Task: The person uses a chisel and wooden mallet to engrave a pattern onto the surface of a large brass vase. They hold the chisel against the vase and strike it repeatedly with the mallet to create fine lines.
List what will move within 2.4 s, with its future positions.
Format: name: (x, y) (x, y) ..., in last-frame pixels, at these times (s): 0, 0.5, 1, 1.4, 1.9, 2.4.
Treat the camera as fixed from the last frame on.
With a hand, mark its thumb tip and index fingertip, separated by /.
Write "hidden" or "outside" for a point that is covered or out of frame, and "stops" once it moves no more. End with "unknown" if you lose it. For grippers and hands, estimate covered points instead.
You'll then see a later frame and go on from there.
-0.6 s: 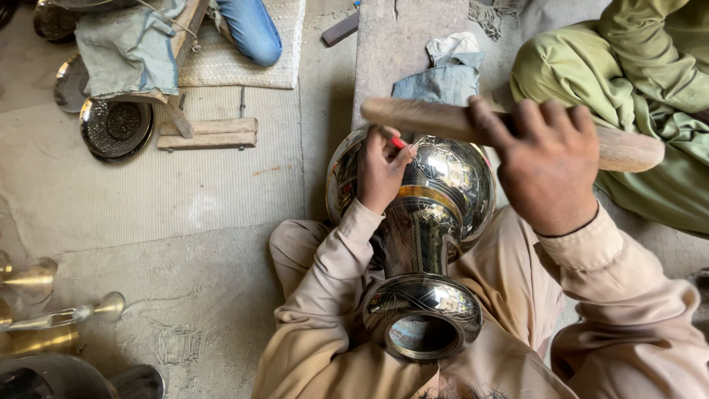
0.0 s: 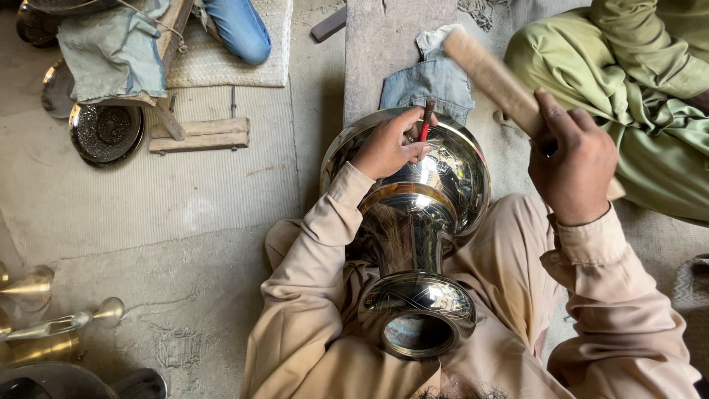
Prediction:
wooden mallet stick: (532, 113) (531, 107) (522, 114) (508, 130) (495, 125) (497, 122)
small chisel with red grip: (425, 126) (424, 125) (404, 137) (400, 144) (399, 145) (409, 141)
left hand: (431, 149)/(434, 125) (431, 147)/(428, 127) (422, 147)/(409, 139) (419, 150)/(404, 145) (419, 153)/(404, 147) (426, 154)/(415, 144)
right hand: (552, 139)/(539, 103) (542, 111)/(511, 86) (505, 105)/(469, 79) (479, 122)/(450, 90) (474, 128)/(446, 94) (494, 127)/(464, 97)

